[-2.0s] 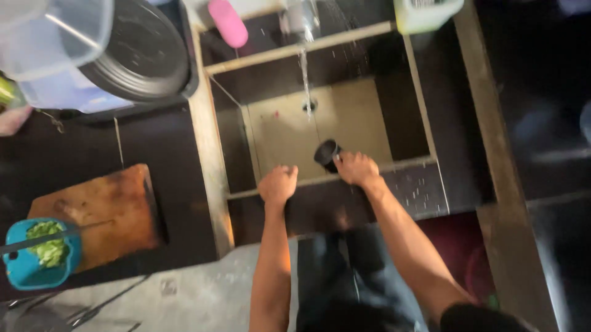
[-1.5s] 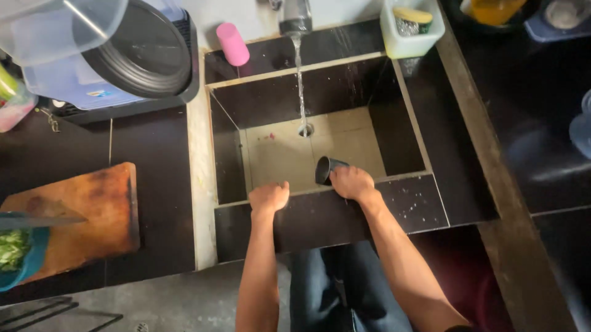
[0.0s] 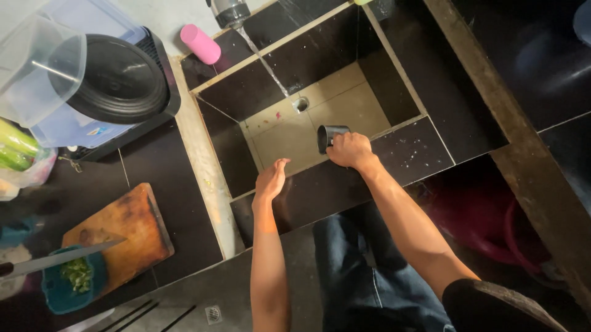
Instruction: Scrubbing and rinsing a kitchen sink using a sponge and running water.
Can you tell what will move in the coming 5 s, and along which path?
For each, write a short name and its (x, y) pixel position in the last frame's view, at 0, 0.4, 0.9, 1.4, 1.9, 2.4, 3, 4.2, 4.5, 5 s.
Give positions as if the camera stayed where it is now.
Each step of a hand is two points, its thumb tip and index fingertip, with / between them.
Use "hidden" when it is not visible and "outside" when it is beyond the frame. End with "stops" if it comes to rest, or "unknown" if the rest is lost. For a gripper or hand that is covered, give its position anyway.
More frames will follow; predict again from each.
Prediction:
small steel mug: (331, 138) (333, 137) (332, 135) (333, 134) (335, 134) (338, 129) (338, 130) (338, 128) (338, 128) (342, 142)
left hand: (281, 160)/(287, 160) (286, 161)/(287, 161) (287, 158)/(286, 160) (288, 157)/(283, 155) (290, 155)/(286, 156) (289, 152)/(284, 153) (289, 152)/(284, 157) (292, 156)/(289, 159) (291, 153)/(288, 156) (302, 166)/(299, 167)
right hand: (332, 148)/(341, 146) (333, 146)/(342, 144) (331, 145)/(340, 142) (333, 142)/(342, 141) (333, 144)/(344, 141) (338, 141)/(347, 140) (336, 141)/(348, 136) (339, 138)/(349, 133) (339, 138)/(349, 134) (342, 138)/(362, 135)

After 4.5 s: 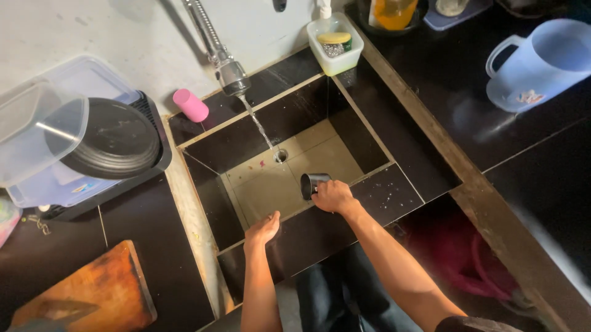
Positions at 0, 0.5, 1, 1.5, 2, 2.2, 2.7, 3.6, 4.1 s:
small steel mug: (314, 185) (319, 198) (295, 171) (303, 179) (297, 163) (290, 156) (282, 143) (287, 155) (285, 160)
left hand: (275, 212)/(272, 215) (286, 222)/(283, 225) (276, 172)/(262, 171) (293, 190)/(289, 187) (287, 164)/(288, 159) (266, 168)/(277, 158) (272, 170)/(283, 162) (274, 201)/(282, 199) (264, 236)/(262, 236)
right hand: (316, 194)/(324, 190) (318, 194)/(335, 190) (305, 171)/(306, 178) (310, 174)/(320, 175) (306, 153)/(311, 165) (304, 147)/(307, 159) (301, 146)/(302, 154) (304, 156)/(306, 164) (305, 160)/(305, 167)

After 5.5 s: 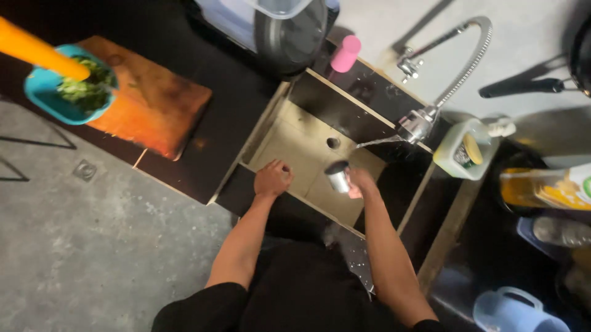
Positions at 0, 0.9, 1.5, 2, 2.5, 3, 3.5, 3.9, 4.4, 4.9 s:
small steel mug: (339, 176) (357, 147) (365, 146) (364, 145) (355, 178) (331, 172) (334, 173) (336, 174) (323, 175) (422, 124)
left hand: (291, 169)/(286, 170) (295, 168)/(290, 169) (295, 167)/(289, 170) (296, 166)/(290, 169) (300, 160)/(298, 160) (304, 152)/(308, 151) (359, 145)/(357, 155) (319, 131)/(319, 140) (307, 137)/(306, 138) (310, 156)/(309, 154)
right hand: (345, 167)/(348, 177) (370, 161)/(360, 163) (376, 164)/(366, 170) (374, 163)/(364, 168) (360, 174)/(356, 184) (333, 165)/(333, 179) (348, 185)/(338, 190) (351, 185)/(344, 186) (335, 156)/(336, 158) (439, 131)/(427, 147)

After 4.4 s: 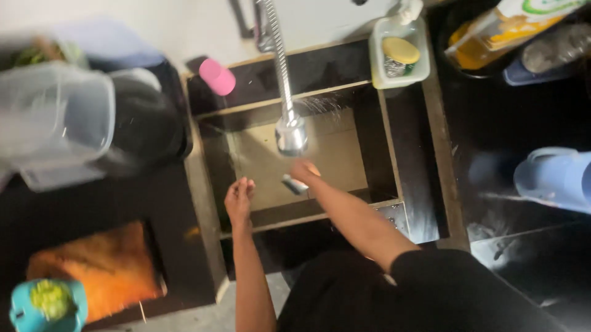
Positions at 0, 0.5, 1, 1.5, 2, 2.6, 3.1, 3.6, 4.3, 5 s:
small steel mug: (295, 183) (322, 85) (324, 66) stops
yellow oval sponge: (400, 50) (400, 50) (400, 50) (400, 50) (400, 50) (400, 50) (400, 50) hidden hidden (386, 63)
left hand: (244, 182)/(246, 181) (265, 187)/(264, 184) (251, 199)/(253, 198) (249, 203)/(246, 202) (238, 206)/(234, 202) (240, 212)/(233, 206) (244, 207)/(233, 199) stops
right hand: (286, 165)/(290, 163) (332, 86)/(339, 104) (333, 128)/(336, 132) (268, 187)/(263, 169) (233, 173)/(229, 159) (306, 145)/(305, 130) (300, 146)/(307, 131) (274, 195)/(262, 196) (282, 171)/(272, 162) (385, 72)/(380, 63)

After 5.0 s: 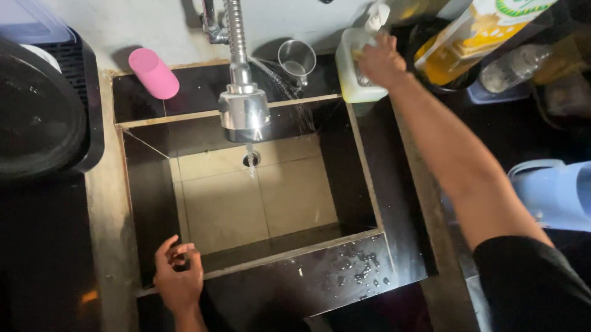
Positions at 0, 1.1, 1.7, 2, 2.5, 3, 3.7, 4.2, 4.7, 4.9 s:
yellow oval sponge: (364, 57) (378, 24) (374, 29) (386, 72) (303, 193) (283, 237) (263, 234) (254, 233) hidden hidden
left hand: (190, 245)/(173, 238) (187, 246)/(168, 240) (193, 242)/(175, 237) (196, 239)/(178, 234) (196, 243)/(180, 237) (200, 240)/(183, 235) (201, 240)/(186, 235) (196, 241)/(179, 235) (193, 241)/(175, 236) (186, 245)/(175, 240)
right hand: (365, 65)/(359, 55) (385, 0)/(389, 7) (377, 3)/(389, 2) (385, 65)/(387, 57) (296, 188)/(303, 183) (292, 239)/(278, 234) (303, 224)/(309, 228) (254, 242)/(251, 240) (197, 257)/(188, 259) (210, 261)/(207, 259)

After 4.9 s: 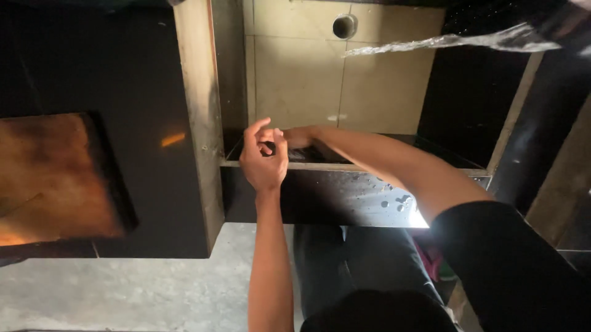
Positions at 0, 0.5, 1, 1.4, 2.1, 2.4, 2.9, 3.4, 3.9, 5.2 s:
left hand: (279, 129)/(268, 120) (278, 126)/(270, 117) (276, 129)/(263, 119) (279, 128)/(265, 118) (345, 145)/(317, 163) (387, 155)/(366, 146) (388, 144)/(368, 133) (387, 140)/(369, 132) (389, 148)/(369, 135) (389, 145)/(371, 127)
right hand: (271, 147)/(265, 143) (346, 137)/(348, 135) (316, 137)/(304, 130) (356, 142)/(359, 141) (450, 145)/(451, 145) (483, 44)/(484, 46) (478, 125)/(482, 126) (496, 105)/(498, 103) (497, 50)/(498, 32) (564, 63)/(580, 60)

